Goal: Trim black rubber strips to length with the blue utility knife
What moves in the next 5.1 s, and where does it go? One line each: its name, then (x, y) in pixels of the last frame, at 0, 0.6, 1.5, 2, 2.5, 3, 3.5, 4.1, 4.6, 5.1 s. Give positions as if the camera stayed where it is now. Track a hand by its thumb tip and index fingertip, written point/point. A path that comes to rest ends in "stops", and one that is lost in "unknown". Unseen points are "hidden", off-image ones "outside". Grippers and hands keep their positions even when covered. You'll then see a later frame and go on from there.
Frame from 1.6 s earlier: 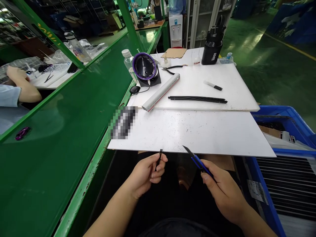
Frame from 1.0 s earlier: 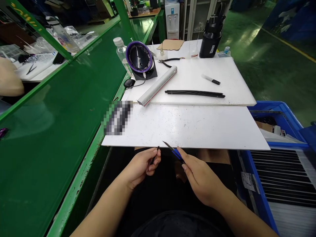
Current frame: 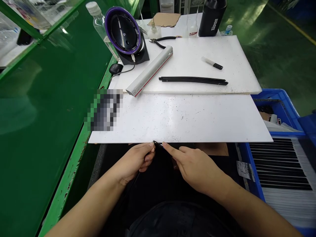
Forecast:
blue utility knife: (164, 147) (166, 147) (166, 147) (166, 148) (165, 147) (165, 147) (166, 148) (167, 148) (166, 148) (175, 151)

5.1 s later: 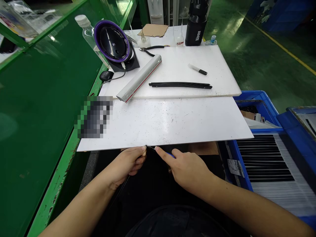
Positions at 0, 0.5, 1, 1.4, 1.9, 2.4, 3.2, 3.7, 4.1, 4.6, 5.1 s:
blue utility knife: (167, 153) (163, 151) (158, 152) (168, 154) (161, 151) (158, 150) stops
black rubber strip: (125, 181) (125, 181) (124, 181) (125, 181) (132, 174) (134, 174) (129, 181) stops
left hand: (149, 147)/(142, 157) (148, 146)/(142, 157) (147, 147)/(141, 158) (147, 147)/(142, 158) (145, 147)/(151, 154) (147, 147)/(147, 155) (149, 147)/(145, 156) stops

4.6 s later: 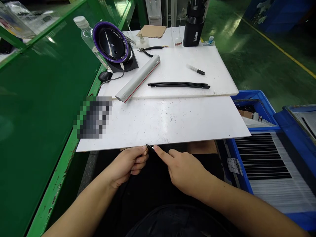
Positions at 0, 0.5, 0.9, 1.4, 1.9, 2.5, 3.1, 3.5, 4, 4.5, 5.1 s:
blue utility knife: (156, 149) (156, 149) (157, 149) (156, 149) (155, 149) (155, 148) (155, 149) (165, 148) (165, 154) stops
black rubber strip: (128, 180) (128, 180) (127, 180) (127, 180) (127, 180) (127, 179) (126, 181) (133, 173) (132, 179) (131, 180) (130, 176)
left hand: (148, 147)/(143, 156) (148, 147)/(143, 156) (148, 147)/(142, 156) (149, 147)/(142, 156) (149, 146)/(142, 156) (148, 147)/(142, 157) (148, 147)/(142, 156) (145, 154)/(141, 168) (144, 158)/(145, 174) (148, 153)/(153, 158) (144, 150)/(154, 158)
right hand: (172, 164)/(155, 147) (171, 163)/(156, 147) (170, 162)/(156, 146) (172, 162)/(155, 147) (171, 161)/(155, 146) (170, 161)/(155, 146) (171, 162)/(154, 147) (177, 161)/(163, 142) (177, 169)/(164, 146) (173, 169)/(163, 147) (172, 169)/(163, 146)

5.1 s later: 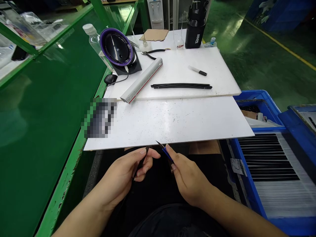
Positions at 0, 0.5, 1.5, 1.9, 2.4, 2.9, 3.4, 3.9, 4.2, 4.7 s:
blue utility knife: (168, 154) (164, 151) (158, 148) stops
black rubber strip: (135, 173) (135, 179) (132, 178) (132, 178) (132, 178) (131, 177) (130, 177) (135, 178) (132, 178) (129, 177)
left hand: (148, 148)/(158, 156) (151, 147)/(149, 156) stops
right hand: (175, 167)/(166, 145) (173, 160)/(161, 144) (169, 157)/(156, 142) (169, 157)/(156, 142) (170, 160)/(156, 144) (170, 159)/(156, 143) (170, 160)/(157, 144) (171, 163)/(157, 146) (171, 161)/(157, 145) (171, 158)/(157, 144)

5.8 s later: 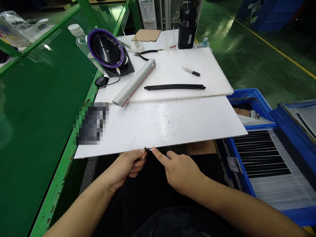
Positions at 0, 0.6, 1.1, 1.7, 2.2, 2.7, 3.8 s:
blue utility knife: (154, 152) (193, 108) (196, 122) (196, 125) stops
black rubber strip: (124, 185) (130, 172) (153, 162) (164, 155) (172, 151) (211, 159) (191, 126)
grey model train shell with red stripe: (134, 82) (134, 82) (134, 82) (134, 82) (134, 82) (132, 82) (165, 122)
left hand: (146, 150)/(143, 160) (140, 151)/(146, 159) (169, 152)/(169, 162) (174, 148)/(171, 162) (121, 142)/(135, 146) (117, 101)/(114, 92) (90, 152)/(108, 137)
right hand: (169, 165)/(153, 149) (202, 122)/(192, 106) (201, 125)/(197, 120) (183, 147)/(177, 144) (215, 137)/(211, 137) (253, 136)/(247, 136) (251, 117)/(248, 117)

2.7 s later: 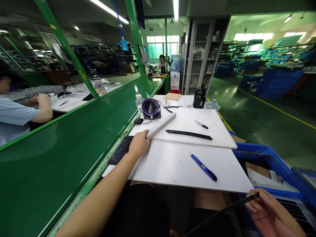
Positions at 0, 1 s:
black rubber strip: (221, 212) (201, 168)
grey model train shell with red stripe: (161, 125) (181, 160)
left hand: (150, 136)/(149, 130) (137, 168)/(143, 161)
right hand: (259, 192)/(255, 192) (244, 169)/(244, 170)

